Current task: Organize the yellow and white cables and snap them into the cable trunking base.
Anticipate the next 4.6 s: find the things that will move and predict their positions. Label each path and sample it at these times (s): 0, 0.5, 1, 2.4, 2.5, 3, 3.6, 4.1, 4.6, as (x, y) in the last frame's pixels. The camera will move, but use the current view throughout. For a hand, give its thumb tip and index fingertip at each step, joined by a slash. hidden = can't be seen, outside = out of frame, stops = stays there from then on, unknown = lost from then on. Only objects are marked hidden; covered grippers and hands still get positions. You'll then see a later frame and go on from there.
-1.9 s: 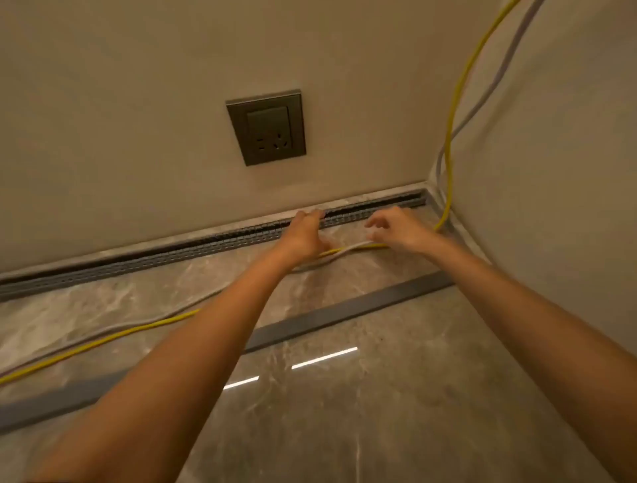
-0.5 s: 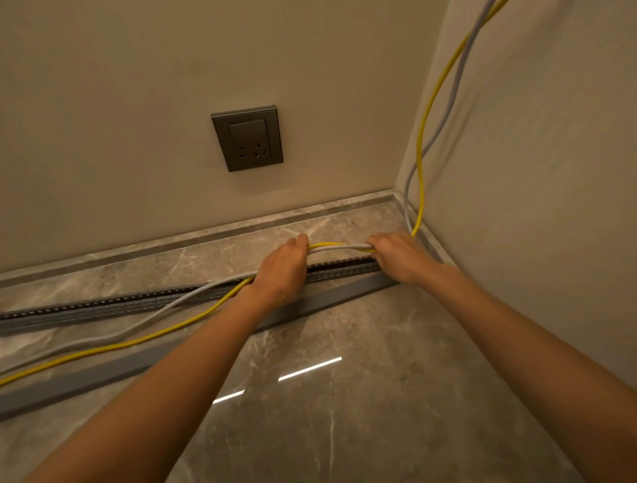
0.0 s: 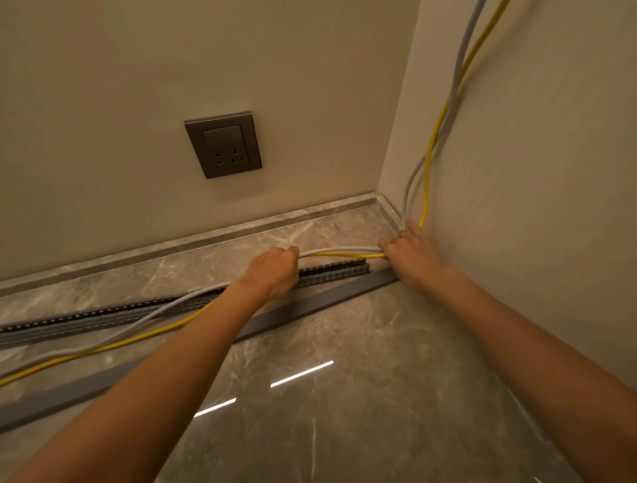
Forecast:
yellow and white cables: (323, 253) (342, 265) (336, 259) (337, 266) (338, 267) (333, 270) (333, 270) (305, 276) (277, 277)
left hand: (295, 258)/(293, 259) (323, 260)/(316, 274) (319, 256)/(315, 256) (315, 271)/(321, 265) (316, 276)/(319, 270) (317, 279)/(317, 270) (315, 281)/(326, 268) (286, 271)/(279, 264) (252, 282)/(259, 270)
right hand: (393, 251)/(386, 245) (382, 265)/(383, 260) (364, 256)/(379, 263) (365, 258)/(373, 268) (365, 259)/(369, 267) (364, 258)/(369, 263) (371, 266)/(368, 263) (341, 262)/(334, 254) (294, 277)/(289, 271)

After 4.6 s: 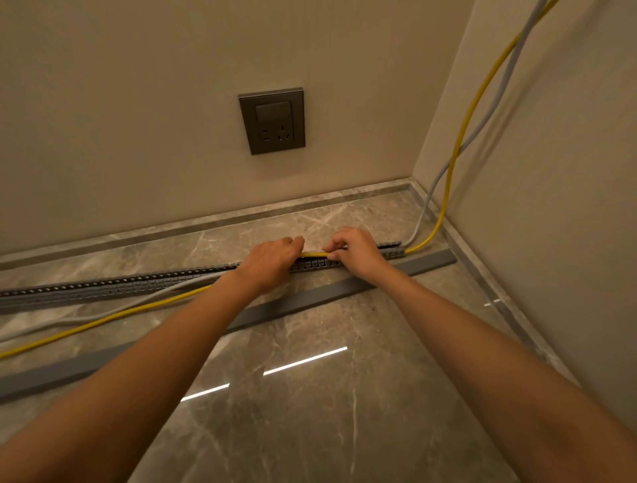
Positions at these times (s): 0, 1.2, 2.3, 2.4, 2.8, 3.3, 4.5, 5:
yellow and white cables: (314, 255) (328, 254) (336, 256) (337, 255) (332, 258) (281, 261) (287, 263) (292, 261)
left hand: (291, 258)/(297, 247) (317, 250)/(318, 248) (307, 286)/(314, 276) (312, 275)/(318, 267) (324, 263)/(325, 254) (270, 269)/(266, 257) (276, 267)/(271, 257) (279, 267)/(285, 260)
right hand: (331, 255)/(327, 250) (341, 255)/(336, 250) (361, 262)/(349, 252) (362, 264)/(348, 251) (362, 264)/(347, 250) (297, 253)/(294, 242) (299, 261)/(300, 260) (303, 256)/(299, 258)

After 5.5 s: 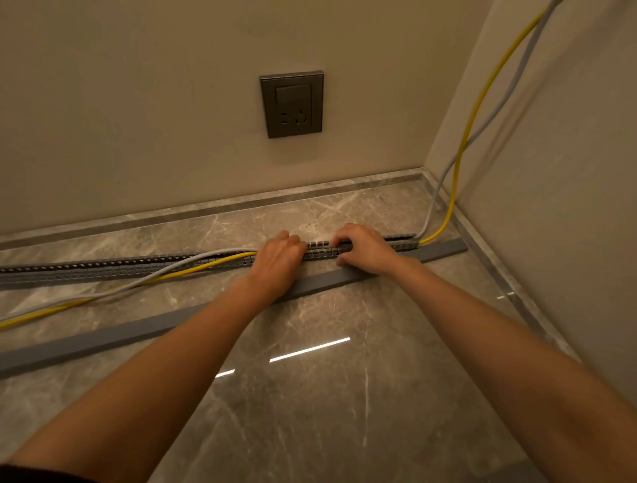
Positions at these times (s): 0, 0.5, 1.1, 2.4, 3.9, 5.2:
slotted gray cable trunking base: (159, 266) (158, 262) (149, 257) (132, 262) (134, 266) (150, 265)
yellow and white cables: (304, 250) (303, 243) (275, 239) (222, 242) (220, 250) (158, 259)
left hand: (299, 250)/(300, 245) (293, 245)/(299, 238) (256, 243)/(250, 231) (199, 244)/(196, 242) (218, 253)/(228, 243) (146, 267)/(141, 259)
right hand: (335, 260)/(331, 250) (345, 241)/(336, 233) (306, 239)/(298, 227) (242, 243)/(243, 240) (266, 251)/(259, 242) (168, 254)/(175, 245)

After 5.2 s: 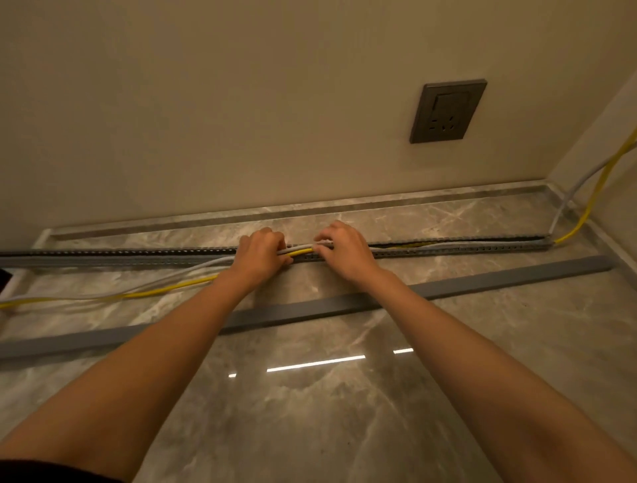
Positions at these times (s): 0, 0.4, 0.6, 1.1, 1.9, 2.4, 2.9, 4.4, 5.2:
slotted gray cable trunking base: (294, 254) (287, 255) (288, 257) (296, 255) (282, 256) (283, 256) (284, 257) (313, 260) (249, 265)
yellow and white cables: (301, 249) (296, 244) (296, 249) (304, 252) (241, 253) (223, 253) (225, 254) (207, 259) (135, 265)
left hand: (290, 256)/(283, 248) (274, 243)/(275, 240) (272, 245)/(274, 247) (286, 255)/(288, 252) (221, 255)/(216, 242) (203, 262)/(202, 256) (202, 249)/(203, 248) (184, 258)/(188, 251) (98, 267)/(101, 260)
right hand: (314, 245)/(315, 238) (316, 245)/(313, 245) (323, 250)/(313, 248) (323, 254)/(317, 246) (260, 250)/(261, 242) (242, 248)/(240, 248) (239, 255)/(241, 253) (232, 257)/(230, 253) (162, 261)/(163, 256)

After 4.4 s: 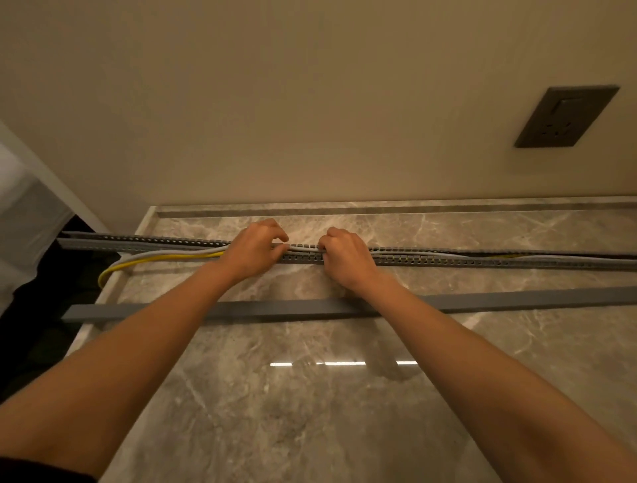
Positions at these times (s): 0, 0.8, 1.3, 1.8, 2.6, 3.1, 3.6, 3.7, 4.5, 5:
slotted gray cable trunking base: (408, 258) (351, 256) (355, 255) (368, 256) (379, 257) (380, 258) (325, 255) (317, 253) (302, 255) (304, 256)
yellow and white cables: (304, 247) (236, 246) (243, 247) (247, 253) (283, 254) (256, 251) (160, 245) (159, 243) (159, 238) (138, 242)
left hand: (285, 244)/(286, 238) (204, 245)/(205, 239) (221, 247)/(213, 246) (205, 229)/(205, 231) (252, 254)/(252, 246) (187, 236)/(198, 237) (137, 254)/(135, 243) (133, 252)/(132, 241) (125, 236)/(127, 226) (118, 241)/(122, 234)
right hand: (329, 247)/(323, 244) (262, 245)/(260, 240) (273, 246)/(268, 245) (261, 251)/(264, 250) (314, 265)/(312, 250) (280, 258)/(279, 247) (175, 244)/(178, 239) (174, 240)/(179, 238) (195, 240)/(193, 239) (156, 241)/(147, 232)

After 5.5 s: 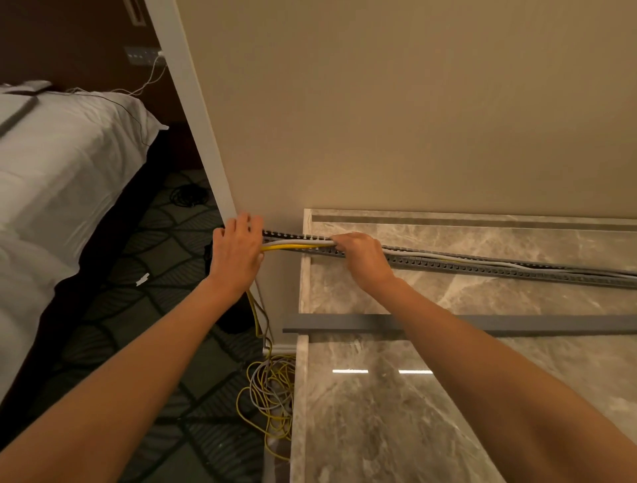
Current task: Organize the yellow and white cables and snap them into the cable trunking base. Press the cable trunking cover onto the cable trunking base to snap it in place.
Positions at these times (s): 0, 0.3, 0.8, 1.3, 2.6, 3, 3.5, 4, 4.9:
slotted gray cable trunking base: (532, 273) (532, 273) (534, 270) (532, 270) (553, 276) (555, 276) (541, 274) (544, 273) (567, 276)
yellow and white cables: (304, 244) (308, 239) (320, 240) (322, 241) (341, 249) (353, 250) (402, 257) (529, 270) (567, 275)
smooth gray cable trunking cover: (538, 325) (538, 325) (538, 325) (538, 325) (538, 325) (538, 325) (538, 325) (538, 325) (502, 326)
left hand: (253, 250)/(254, 229) (262, 237)/(263, 233) (273, 230)/(262, 241) (267, 241)/(269, 248) (311, 245)/(308, 240) (322, 243)/(317, 242) (369, 246)/(368, 243) (512, 270)/(509, 265) outside
right hand: (350, 247)/(331, 235) (362, 249)/(346, 244) (366, 247)/(353, 244) (359, 248)/(351, 238) (370, 256)/(360, 243) (382, 259)/(370, 245) (424, 281)/(416, 255) (559, 294)/(533, 268) outside

